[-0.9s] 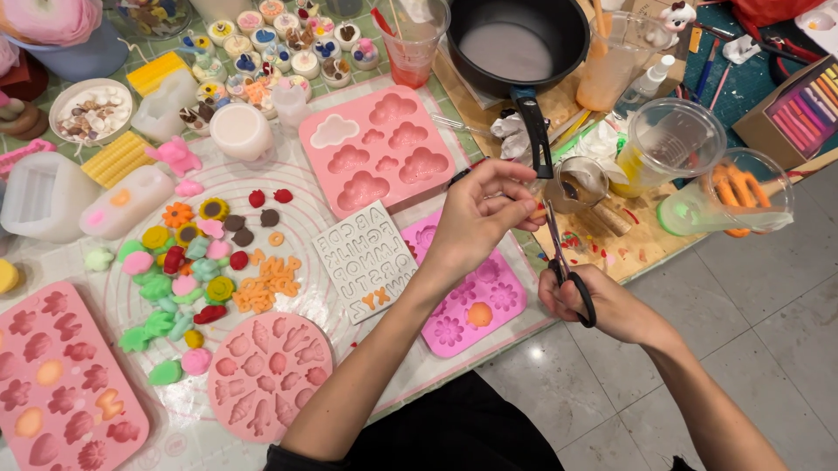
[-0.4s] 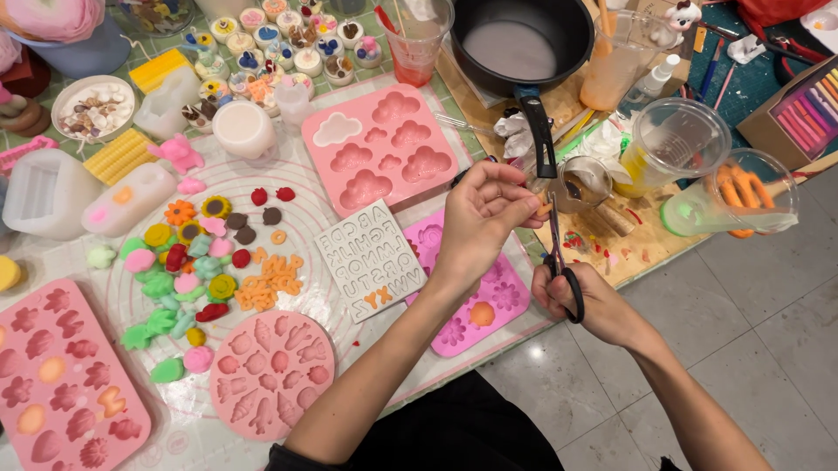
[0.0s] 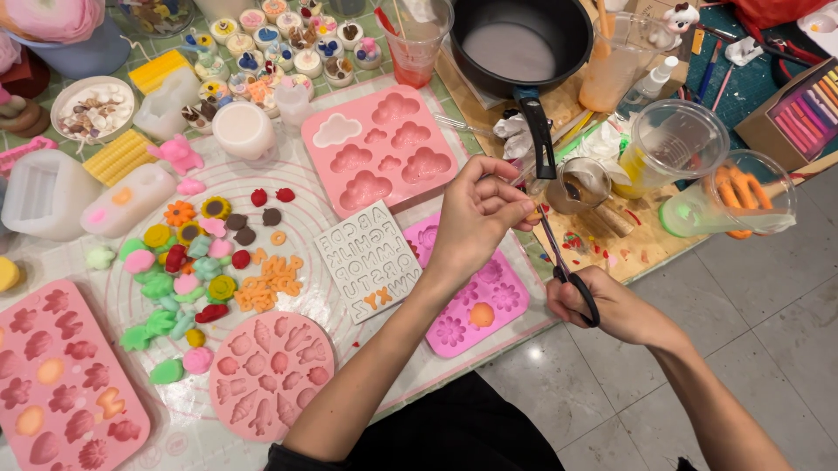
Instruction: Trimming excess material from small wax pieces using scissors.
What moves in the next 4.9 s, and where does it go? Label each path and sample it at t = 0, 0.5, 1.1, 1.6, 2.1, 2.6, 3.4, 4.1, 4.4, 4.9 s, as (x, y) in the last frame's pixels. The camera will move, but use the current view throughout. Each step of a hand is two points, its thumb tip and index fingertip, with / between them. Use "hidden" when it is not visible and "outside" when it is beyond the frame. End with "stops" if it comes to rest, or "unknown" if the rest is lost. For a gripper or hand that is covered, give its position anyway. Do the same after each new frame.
black-handled scissors: (562, 266) (597, 224) (560, 211) (426, 241) (409, 249) (406, 250) (413, 250) (444, 222) (455, 236) (500, 243)
small orange wax letter: (538, 209) (525, 205) (490, 226) hidden hidden hidden hidden hidden hidden hidden
white alphabet silicone mold: (371, 260) (371, 260) (371, 260) (371, 260) (360, 259) (369, 253) (379, 246) (368, 252) stops
small orange wax letter: (384, 296) (384, 296) (384, 296) (384, 296) (384, 296) (386, 283) (391, 268) (396, 253) (396, 231) (456, 233)
left hand: (527, 200)/(514, 175) (521, 202)/(513, 181) (477, 223)/(479, 215) (290, 252)/(285, 252) (323, 310)/(327, 269) (364, 286)/(315, 230) (369, 278)/(323, 233) (391, 268)/(389, 253) (396, 242)/(397, 235) (497, 232)/(499, 224)
right hand: (561, 286)/(573, 316) (559, 241)/(545, 259) (505, 231)/(497, 232) (408, 267)/(405, 266) (399, 274)/(397, 271) (396, 277)/(395, 276) (403, 274)/(405, 273) (418, 253)/(410, 250) (444, 245)/(434, 243) (477, 261)/(484, 280)

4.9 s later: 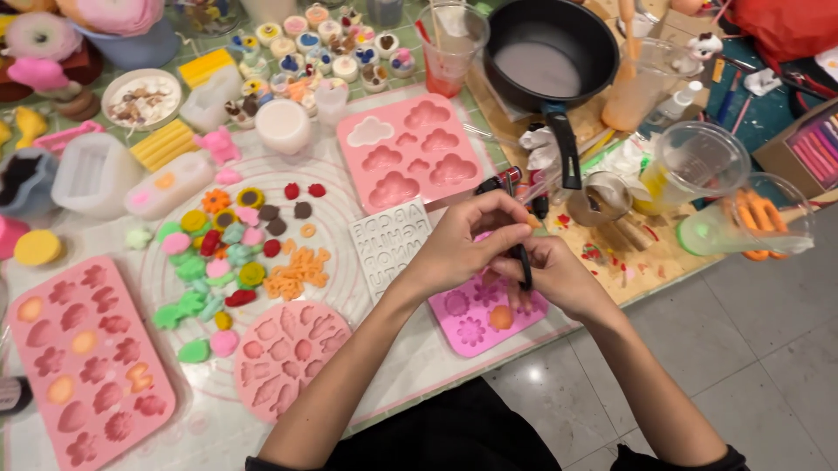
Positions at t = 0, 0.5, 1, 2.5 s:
black-handled scissors: (521, 246) (586, 214) (576, 232) (560, 266)
small orange wax letter: (483, 232) (538, 237) (543, 210) (535, 206)
left hand: (524, 233)/(525, 225) (532, 245)/(521, 235) (534, 209)/(539, 210) (521, 199)/(529, 201)
right hand: (498, 262)/(503, 281) (560, 234)/(552, 229) (561, 244)/(557, 264) (542, 288)/(577, 302)

